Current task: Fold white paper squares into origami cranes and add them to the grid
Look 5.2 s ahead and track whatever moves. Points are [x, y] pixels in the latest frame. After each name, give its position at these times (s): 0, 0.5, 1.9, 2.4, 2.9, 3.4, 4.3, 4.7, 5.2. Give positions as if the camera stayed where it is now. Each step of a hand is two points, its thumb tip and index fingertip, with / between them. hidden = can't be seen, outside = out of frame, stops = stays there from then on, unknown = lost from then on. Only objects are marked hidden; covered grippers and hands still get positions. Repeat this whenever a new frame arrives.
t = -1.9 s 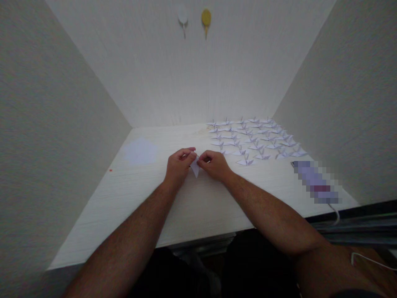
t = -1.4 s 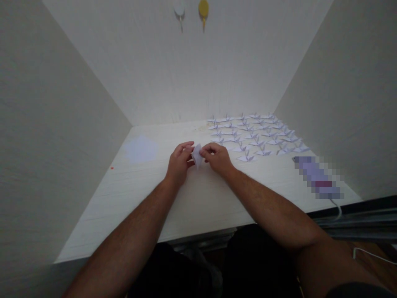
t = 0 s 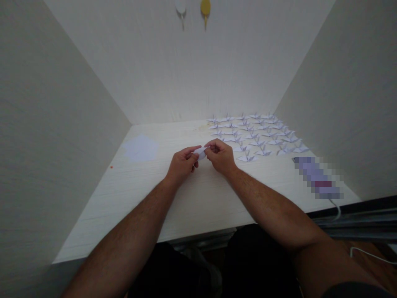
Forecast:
left hand: [201, 154]/[201, 147] [198, 152]/[198, 151] [197, 151]/[196, 155] [202, 156]/[198, 159] [200, 157]/[198, 160] [203, 161]/[198, 165] [193, 149]/[190, 152] [196, 152]/[192, 151] [198, 154]/[193, 159]
right hand: [206, 150]/[206, 148] [201, 151]/[203, 148] [203, 148]/[207, 148] [201, 152]/[203, 153] [201, 151]/[203, 153] [202, 152]/[203, 155] [202, 157]/[204, 159] [200, 155]/[203, 158] [198, 153]/[202, 157]

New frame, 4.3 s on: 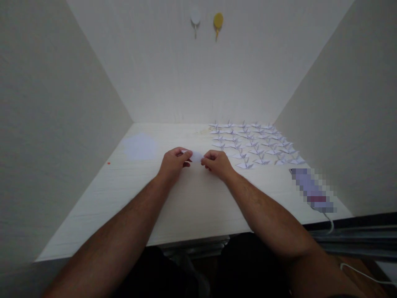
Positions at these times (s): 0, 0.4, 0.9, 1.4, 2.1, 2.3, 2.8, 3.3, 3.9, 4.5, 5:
left hand: [194, 152]/[190, 155] [197, 155]/[193, 153] [199, 157]/[193, 161] [200, 155]/[196, 162] [200, 158]/[195, 161] [200, 156]/[195, 160] [200, 157]/[197, 158] [201, 156]/[199, 157] [202, 157]/[200, 158] stops
right hand: [202, 160]/[204, 163] [201, 158]/[203, 161] [199, 156]/[202, 160] [198, 156]/[200, 160] [200, 155]/[204, 160] [199, 158]/[203, 162] [202, 156]/[203, 153] [203, 156]/[200, 153] [202, 156]/[203, 154] [202, 157]/[199, 156] [202, 157]/[200, 157]

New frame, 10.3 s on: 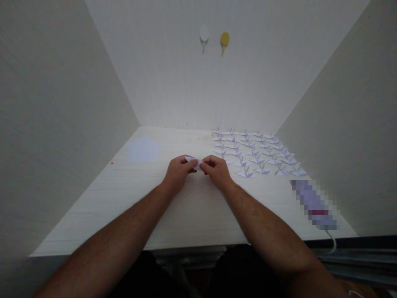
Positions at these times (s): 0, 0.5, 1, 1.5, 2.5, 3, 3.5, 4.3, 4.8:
partly folded white origami paper: [197, 163] [197, 165] [197, 166] [198, 166] [201, 155] [198, 165] [199, 168] [197, 164] [198, 165]
left hand: [200, 161]/[197, 163] [198, 160]/[196, 162] [198, 162]/[195, 163] [198, 160]/[195, 163] [198, 168]/[205, 160] [201, 163]/[198, 163] [199, 166]/[197, 164] [197, 163]/[195, 161] [198, 162]/[195, 161]
right hand: [199, 164]/[202, 166] [200, 164]/[202, 168] [199, 165]/[202, 168] [200, 162]/[201, 165] [203, 158]/[204, 157] [200, 164]/[201, 164] stops

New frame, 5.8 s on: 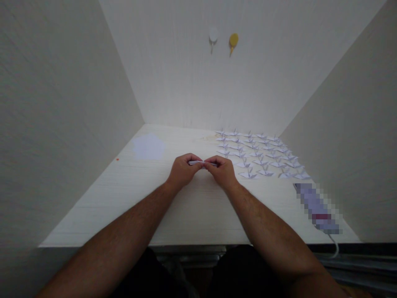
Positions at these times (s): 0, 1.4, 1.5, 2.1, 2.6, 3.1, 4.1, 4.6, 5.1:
left hand: [205, 163]/[201, 163] [203, 162]/[200, 162] [203, 162]/[201, 162] [202, 164]/[201, 164] [204, 165]/[201, 165] [200, 160]/[198, 156] [205, 164]/[202, 164] [207, 165]/[204, 167] [204, 163]/[201, 165]

